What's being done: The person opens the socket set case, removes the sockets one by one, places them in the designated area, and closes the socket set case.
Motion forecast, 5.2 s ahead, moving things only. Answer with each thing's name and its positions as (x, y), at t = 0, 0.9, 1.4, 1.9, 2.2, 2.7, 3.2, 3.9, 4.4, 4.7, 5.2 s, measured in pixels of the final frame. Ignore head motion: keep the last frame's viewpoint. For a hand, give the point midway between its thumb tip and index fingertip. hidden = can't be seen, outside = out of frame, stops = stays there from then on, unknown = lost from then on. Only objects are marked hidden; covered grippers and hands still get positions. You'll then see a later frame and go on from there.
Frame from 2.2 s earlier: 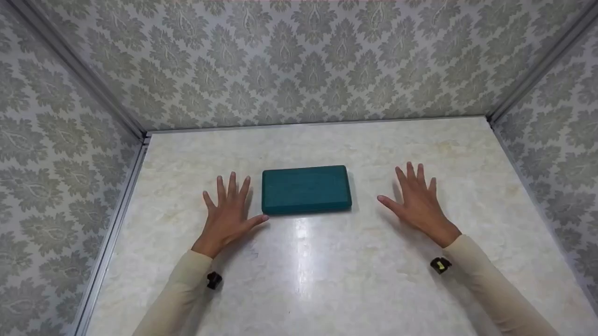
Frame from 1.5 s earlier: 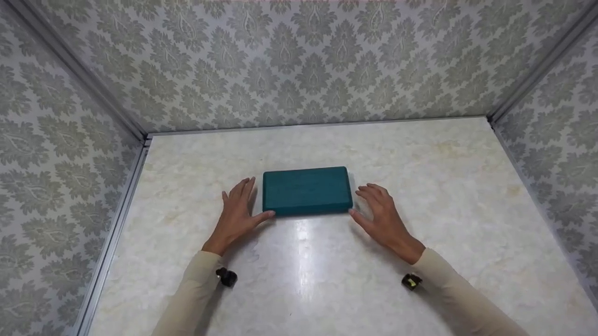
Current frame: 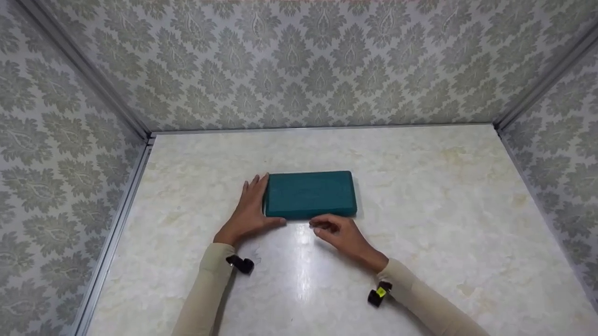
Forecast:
right hand: (307, 225) (305, 218) (308, 212) (313, 208) (313, 209) (312, 218) (310, 217) (350, 198) (352, 202) (353, 199) (352, 180)

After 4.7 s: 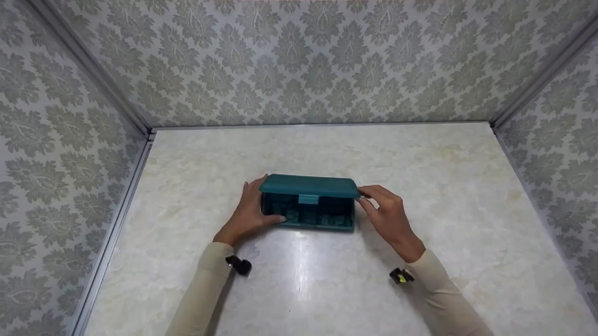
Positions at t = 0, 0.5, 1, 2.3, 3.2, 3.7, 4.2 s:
left hand: (272, 195) (269, 198) (270, 198) (271, 201) (272, 202) (273, 204) (272, 206)
right hand: (351, 193) (350, 175) (346, 160) (341, 161) (342, 161) (337, 159) (336, 159)

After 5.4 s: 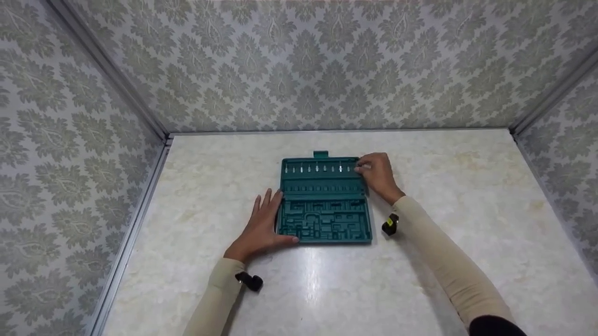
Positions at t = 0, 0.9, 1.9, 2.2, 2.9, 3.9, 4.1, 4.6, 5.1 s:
small metal bit socket: (357, 168) (385, 171) (387, 182) (385, 183) (381, 183) hidden hidden hidden hidden
right hand: (350, 165) (380, 172) (382, 183) (381, 184) (376, 184) (368, 177) (358, 174) (345, 169) (341, 165)

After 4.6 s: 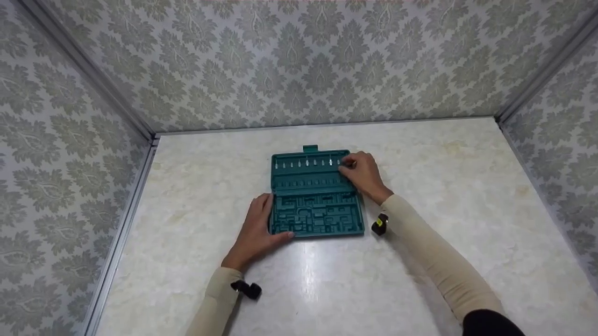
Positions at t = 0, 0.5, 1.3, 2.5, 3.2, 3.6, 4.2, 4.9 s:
small metal bit socket: (338, 161) (338, 162) (339, 161) (385, 163) (379, 175) stops
right hand: (335, 163) (331, 158) (333, 159) (377, 164) (373, 176) (372, 176) (369, 170) (328, 163)

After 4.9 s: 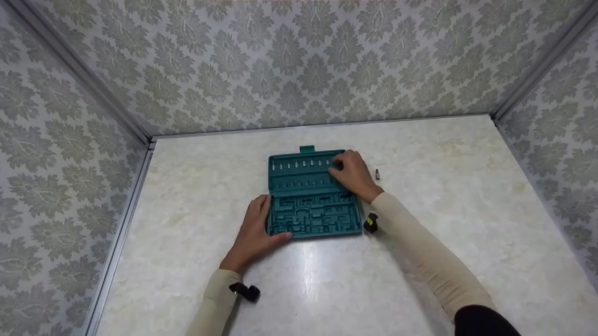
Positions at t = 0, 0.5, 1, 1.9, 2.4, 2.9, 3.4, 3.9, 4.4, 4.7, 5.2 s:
small metal bit socket: (328, 161) (327, 162) (329, 162) (352, 152) (383, 161) (391, 170) (386, 173) stops
right hand: (325, 164) (322, 160) (323, 161) (345, 154) (375, 163) (385, 171) (381, 175) (380, 175) (380, 169) (365, 167) (338, 165)

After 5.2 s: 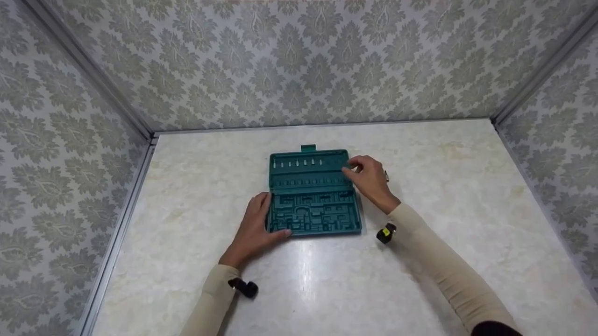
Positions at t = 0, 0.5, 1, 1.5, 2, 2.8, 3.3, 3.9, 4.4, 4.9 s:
small metal bit socket: (321, 161) (321, 161) (321, 162) (320, 162) (321, 160) (355, 143) (385, 157) (395, 168) (398, 174) (396, 175)
right hand: (339, 165) (324, 163) (315, 159) (315, 158) (317, 159) (347, 144) (377, 158) (387, 168) (391, 173) (388, 175)

